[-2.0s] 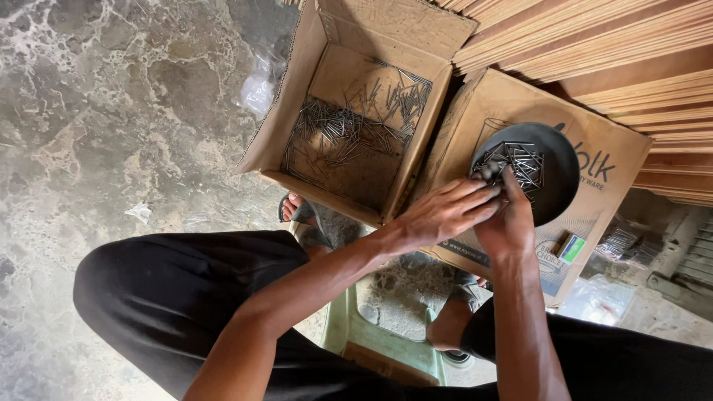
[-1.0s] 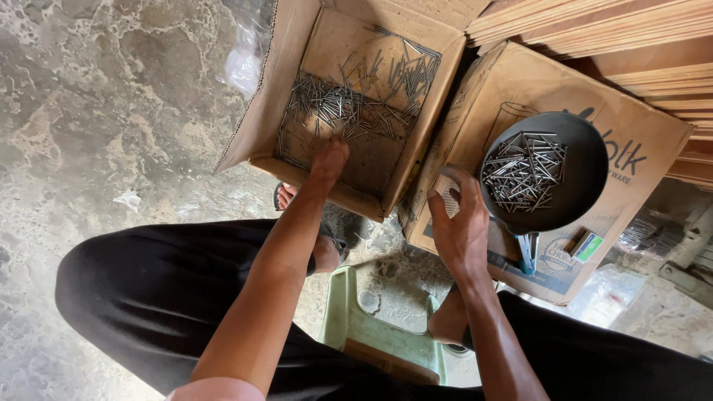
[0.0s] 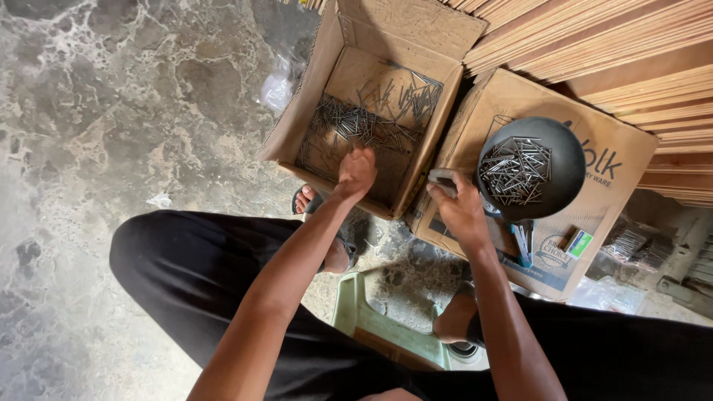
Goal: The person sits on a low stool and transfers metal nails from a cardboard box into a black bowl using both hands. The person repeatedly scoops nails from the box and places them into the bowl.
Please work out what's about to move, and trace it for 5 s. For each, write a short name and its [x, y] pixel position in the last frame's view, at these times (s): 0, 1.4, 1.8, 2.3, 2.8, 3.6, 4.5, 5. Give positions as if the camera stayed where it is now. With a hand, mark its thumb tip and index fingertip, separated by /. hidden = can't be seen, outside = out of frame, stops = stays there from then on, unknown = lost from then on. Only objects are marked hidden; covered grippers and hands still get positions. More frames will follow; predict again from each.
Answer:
left hand: [379, 167]/[377, 153] [343, 173]/[341, 169] [354, 169]/[346, 158] [365, 168]/[360, 174] [463, 148]/[459, 137] [375, 152]/[365, 143] [361, 156]/[358, 156] [361, 156]/[361, 153]
right hand: [427, 189]/[430, 176] [427, 188]/[428, 171] [421, 179]/[417, 167] [421, 181]/[413, 170] [473, 138]/[483, 139] [467, 163]/[491, 141] [434, 165]/[446, 146] [429, 166]/[437, 149]

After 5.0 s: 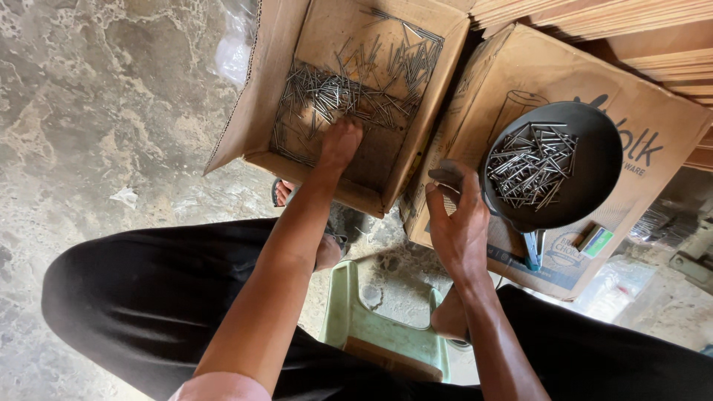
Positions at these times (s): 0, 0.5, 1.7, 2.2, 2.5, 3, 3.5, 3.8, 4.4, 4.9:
handful of metal nails: hidden hidden hidden hidden [339, 96] [505, 167] hidden hidden hidden hidden
left hand: [350, 131]/[350, 127] [389, 150]/[393, 138] [341, 111]/[342, 83] [341, 112]/[342, 95] [348, 105]/[351, 100] [494, 188]/[500, 184] [368, 143]/[365, 126] [345, 133]/[352, 112] [340, 133]/[338, 131] [379, 162]/[384, 137]
right hand: [431, 187]/[442, 164] [454, 184]/[466, 161] [418, 196]/[420, 175] [412, 194]/[413, 178] [415, 198]/[414, 183] [529, 169]/[488, 153] [515, 179]/[562, 167] [460, 187]/[491, 162] [440, 189]/[456, 167] [443, 195]/[464, 167]

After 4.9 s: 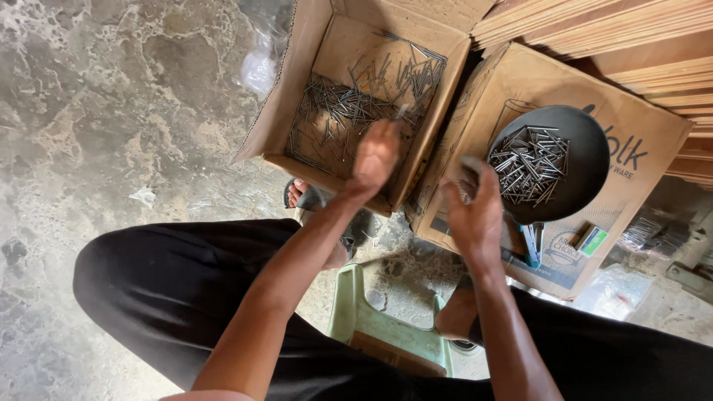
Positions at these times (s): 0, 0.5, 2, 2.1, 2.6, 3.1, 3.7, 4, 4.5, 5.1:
handful of metal nails: [400, 115] [526, 183] hidden hidden hidden hidden hidden hidden hidden hidden
handful of metal nails: hidden hidden [405, 120] [450, 137] [519, 185] hidden hidden hidden hidden hidden
left hand: [390, 153]/[395, 131] [485, 192]/[500, 181] [414, 136]/[410, 135] [445, 149]/[440, 146] [434, 158]/[430, 142] [315, 165]/[312, 146] [335, 182]/[338, 171] [362, 170]/[362, 161] [506, 194]/[507, 174] [340, 158]/[323, 146]
right hand: [448, 178]/[466, 155] [551, 173]/[531, 164] [445, 167]/[446, 156] [481, 159]/[459, 154] [534, 168]/[536, 161] [473, 172]/[483, 151] [448, 177]/[451, 160] [446, 184]/[450, 165] [532, 164]/[507, 154] [465, 175]/[479, 154]

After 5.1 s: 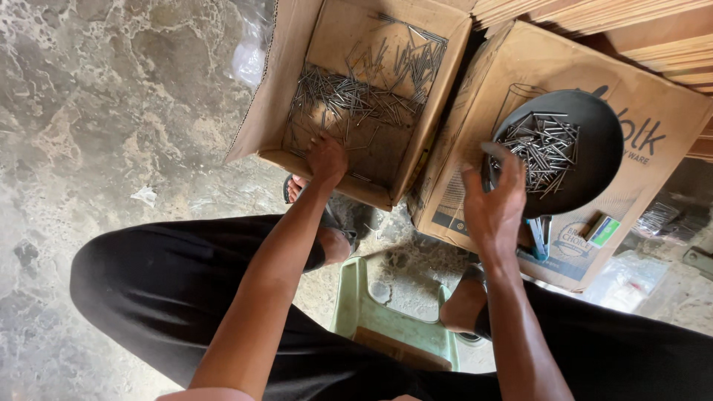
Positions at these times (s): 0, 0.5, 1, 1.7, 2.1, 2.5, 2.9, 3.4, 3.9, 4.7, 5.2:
handful of metal nails: hidden hidden hidden [446, 140] [483, 191] hidden hidden hidden hidden hidden hidden
handful of metal nails: hidden hidden hidden hidden hidden hidden hidden hidden hidden [401, 117] [532, 172]
left hand: [341, 147]/[323, 135] [332, 149]/[330, 153] [337, 154]/[332, 151] [445, 156]/[439, 146] [474, 210]/[472, 185] [366, 156]/[363, 147] [355, 169]/[355, 162] [359, 172]/[359, 172] [361, 170]/[359, 169] [402, 140]/[403, 128] [391, 150]/[401, 129]
right hand: [471, 166]/[486, 143] [448, 169]/[457, 151] [444, 173]/[452, 152] [468, 157]/[456, 150] [500, 170]/[482, 169] [534, 166]/[570, 145] [453, 177]/[462, 151] [439, 175]/[445, 152] [443, 176]/[447, 154] [453, 159]/[460, 145] [559, 154]/[547, 145]

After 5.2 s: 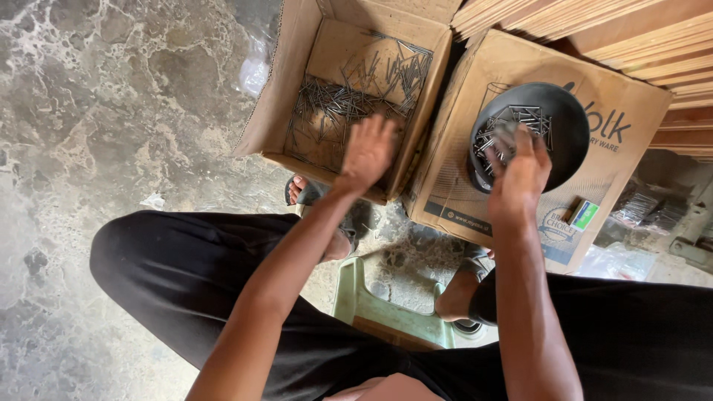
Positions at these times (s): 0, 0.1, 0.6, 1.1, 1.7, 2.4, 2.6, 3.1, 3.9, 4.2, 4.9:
left hand: [382, 146]/[390, 126] [354, 142]/[358, 128] [332, 174]/[334, 171] [334, 168]/[338, 168] [334, 173]/[335, 170] [484, 156]/[492, 145] [464, 143]/[461, 123] [354, 137]/[351, 126] [350, 129]/[351, 123] [355, 145]/[353, 124] [351, 130]/[348, 100]
right hand: [521, 129]/[512, 125] [505, 131]/[525, 123] [448, 145]/[457, 126] [424, 153]/[426, 136] [423, 153]/[425, 136] [503, 122]/[473, 122] [512, 126]/[499, 129] [445, 139]/[455, 116] [412, 150]/[419, 126] [409, 153]/[416, 129] [414, 159]/[420, 139]

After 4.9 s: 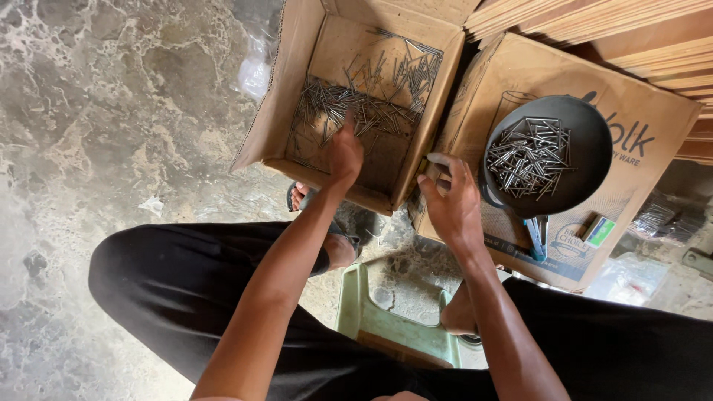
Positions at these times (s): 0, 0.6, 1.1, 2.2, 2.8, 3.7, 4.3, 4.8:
left hand: [357, 137]/[355, 106] [499, 176]/[516, 156] [366, 147]/[365, 136] [367, 151]/[365, 148] [498, 200]/[504, 176] [332, 157]/[330, 132] [344, 157]/[341, 154] [487, 172]/[491, 157]
right hand: [427, 179]/[433, 156] [528, 149]/[506, 139] [493, 159]/[526, 133] [452, 167]/[463, 144] [528, 151]/[511, 146] [486, 151]/[501, 134] [484, 158]/[494, 140] [506, 146]/[475, 146]

